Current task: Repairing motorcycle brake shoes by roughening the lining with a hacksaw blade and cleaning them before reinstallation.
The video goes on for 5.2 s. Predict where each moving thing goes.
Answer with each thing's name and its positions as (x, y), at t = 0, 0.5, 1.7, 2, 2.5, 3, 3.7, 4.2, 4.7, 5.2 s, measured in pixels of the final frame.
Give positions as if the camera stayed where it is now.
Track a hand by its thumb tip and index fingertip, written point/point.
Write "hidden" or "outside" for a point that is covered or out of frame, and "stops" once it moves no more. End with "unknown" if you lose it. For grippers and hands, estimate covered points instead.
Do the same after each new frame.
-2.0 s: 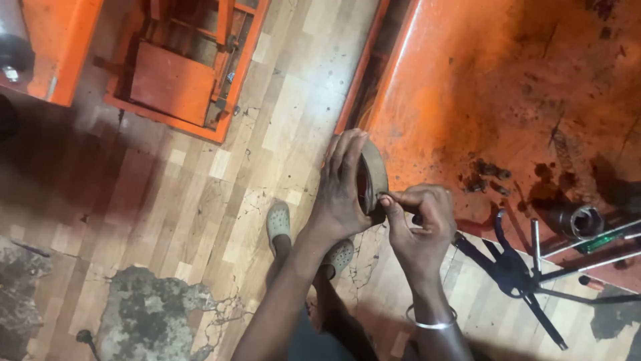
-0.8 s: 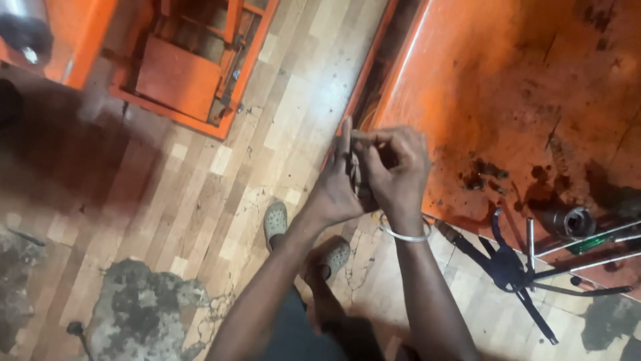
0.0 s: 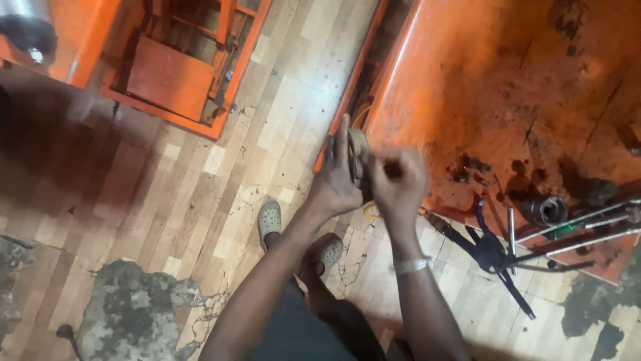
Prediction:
curved brake shoes with tan lining: (358, 160) (355, 162) (358, 174) (355, 178) (357, 175) (353, 173) (360, 161) (356, 163) (365, 164) (364, 164)
small hacksaw blade piece: hidden hidden hidden hidden hidden hidden (362, 176) (368, 179) (375, 183) hidden
left hand: (376, 180)/(336, 117) (372, 178)/(339, 122) (372, 199)/(347, 134) (371, 201)/(341, 135) (370, 187)/(341, 137) (373, 195)/(341, 131) (371, 185)/(347, 126) (374, 188)/(345, 124) (390, 194)/(358, 127) (385, 176)/(360, 126)
right hand: (372, 154)/(374, 153) (368, 162)/(373, 164) (365, 150)/(371, 149) (363, 154)/(367, 156) (364, 176)/(368, 181) (355, 171)/(361, 174) (363, 171)/(373, 175) (359, 131)/(369, 135) (379, 184)/(383, 181) (375, 161)/(386, 171)

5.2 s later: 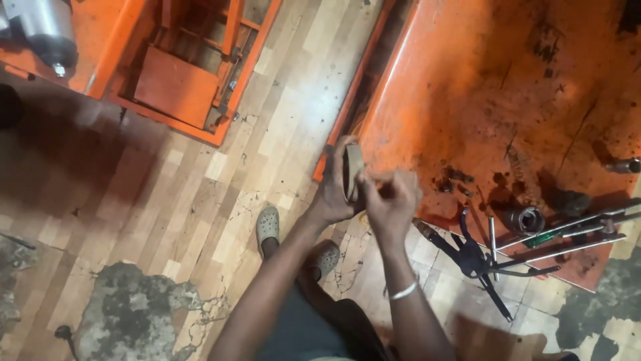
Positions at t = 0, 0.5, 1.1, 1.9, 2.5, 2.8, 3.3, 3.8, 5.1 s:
curved brake shoes with tan lining: (354, 171) (352, 173) (351, 176) (349, 188) (346, 188) (347, 187) (351, 180) (345, 183) (351, 184)
left hand: (374, 183)/(348, 137) (365, 180)/(346, 144) (378, 207)/(345, 138) (374, 219)/(348, 150) (375, 217)/(350, 152) (374, 213)/(347, 148) (368, 206)/(341, 144) (372, 203)/(342, 145) (363, 201)/(347, 148)
right hand: (364, 169)/(374, 178) (356, 170)/(365, 173) (358, 150)/(363, 151) (360, 174)/(364, 173) (349, 166)/(356, 167) (350, 165)/(357, 167) (357, 186)/(363, 187) (353, 163)/(360, 167) (352, 181)/(359, 180)

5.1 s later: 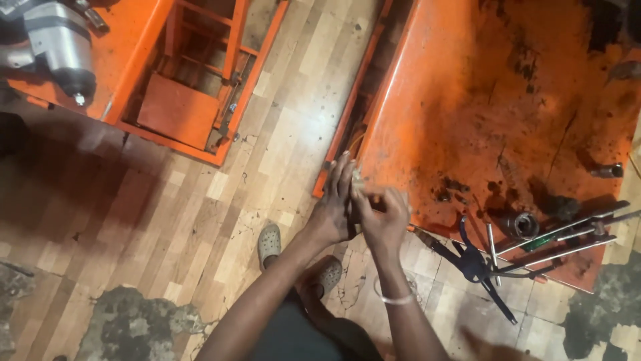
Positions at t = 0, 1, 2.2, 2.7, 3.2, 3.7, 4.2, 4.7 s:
curved brake shoes with tan lining: (355, 196) (354, 187) (351, 185) (352, 185) (352, 187) (360, 176) stops
small hacksaw blade piece: hidden (352, 195) hidden hidden (360, 152) (374, 193) (371, 181) (367, 188)
left hand: (367, 212)/(350, 161) (361, 203)/(346, 150) (368, 213)/(344, 153) (361, 201)/(348, 153) (362, 217)/(343, 154) (383, 212)/(339, 137) (376, 204)/(345, 141) (376, 200)/(339, 142)
right hand: (356, 193)/(363, 192) (355, 193)/(361, 195) (355, 182)/(362, 185) (355, 184)/(364, 186) (366, 153)/(370, 154) (379, 192)/(379, 191) (371, 177)/(376, 179) (371, 189)/(374, 192)

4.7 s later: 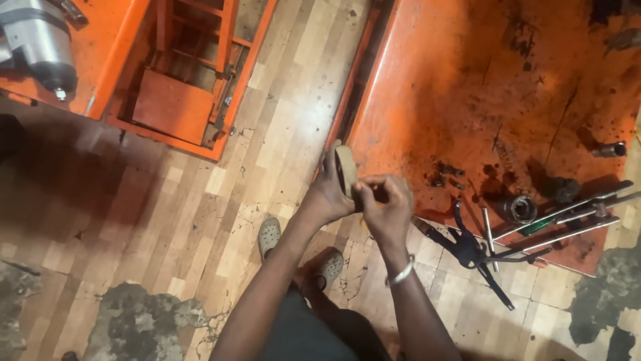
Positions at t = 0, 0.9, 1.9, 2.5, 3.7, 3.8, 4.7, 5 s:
curved brake shoes with tan lining: (346, 171) (347, 169) (334, 177) (330, 167) (336, 181) (338, 172) (330, 184) (333, 184)
small hacksaw blade piece: (357, 183) hidden hidden (351, 210) (340, 185) (339, 183) hidden hidden
left hand: (368, 195)/(328, 140) (362, 192)/(330, 135) (360, 211)/(325, 161) (347, 187)/(310, 141) (360, 199)/(322, 144) (359, 187)/(322, 140) (354, 188)/(336, 150) (358, 195)/(332, 149)
right hand: (361, 184)/(364, 187) (350, 184)/(356, 184) (342, 174)/(343, 174) (354, 217)/(354, 213) (335, 163)/(341, 165) (340, 182)/(345, 183) (324, 165)/(327, 163) (333, 158)/(337, 158)

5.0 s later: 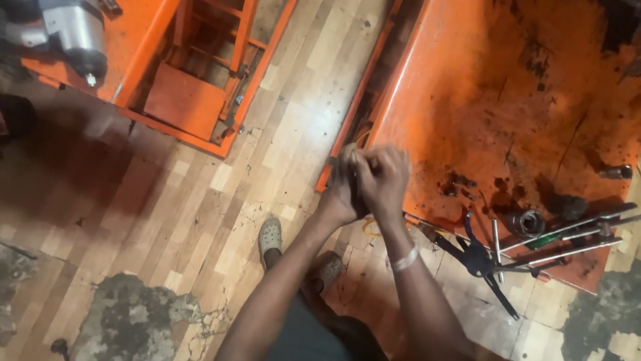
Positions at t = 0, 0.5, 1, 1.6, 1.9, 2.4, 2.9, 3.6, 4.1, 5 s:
curved brake shoes with tan lining: (354, 182) (356, 170) (354, 168) (353, 173) (354, 169) (356, 164) (352, 161) (357, 169) (356, 168) (350, 179)
small hacksaw blade piece: hidden hidden (404, 172) (356, 185) (359, 186) (365, 187) (371, 188) (364, 178) (358, 148) (356, 186)
left hand: (377, 194)/(356, 146) (379, 194)/(348, 137) (369, 197)/(344, 137) (367, 180)/(342, 139) (371, 192)/(348, 139) (366, 189)/(347, 132) (364, 184)/(341, 129) (372, 181)/(347, 132) (376, 189)/(348, 136) (373, 197)/(340, 144)
right hand: (358, 155)/(362, 156) (360, 172)/(365, 173) (404, 178)/(404, 182) (357, 182)/(368, 187) (359, 140)/(368, 144) (383, 151)/(383, 139) (380, 182)/(381, 184) (366, 171)/(373, 174) (363, 150)/(370, 152) (357, 183)/(365, 184)

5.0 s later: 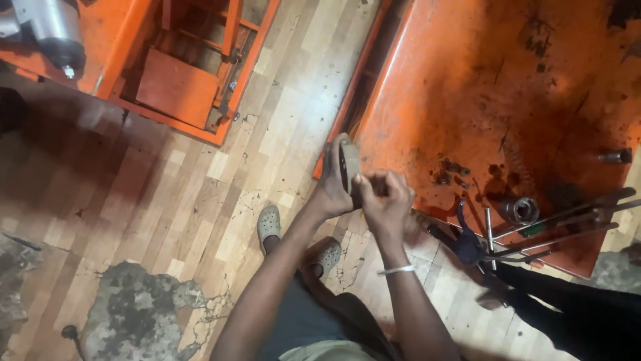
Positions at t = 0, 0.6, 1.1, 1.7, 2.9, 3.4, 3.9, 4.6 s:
curved brake shoes with tan lining: (350, 168) (351, 166) (357, 172) (363, 172) (364, 185) (371, 186) (362, 184) (363, 182)
left hand: (373, 187)/(339, 134) (374, 195)/(341, 136) (380, 200)/(351, 138) (376, 190)/(350, 137) (383, 208)/(350, 151) (383, 195)/(359, 149) (385, 210)/(356, 149) (381, 211)/(355, 151)
right hand: (357, 173)/(365, 174) (359, 169)/(368, 170) (365, 162)/(376, 167) (368, 174)/(375, 175) (365, 170)/(373, 171) (375, 184)/(383, 188) (364, 164)/(376, 170) (365, 160)/(374, 166)

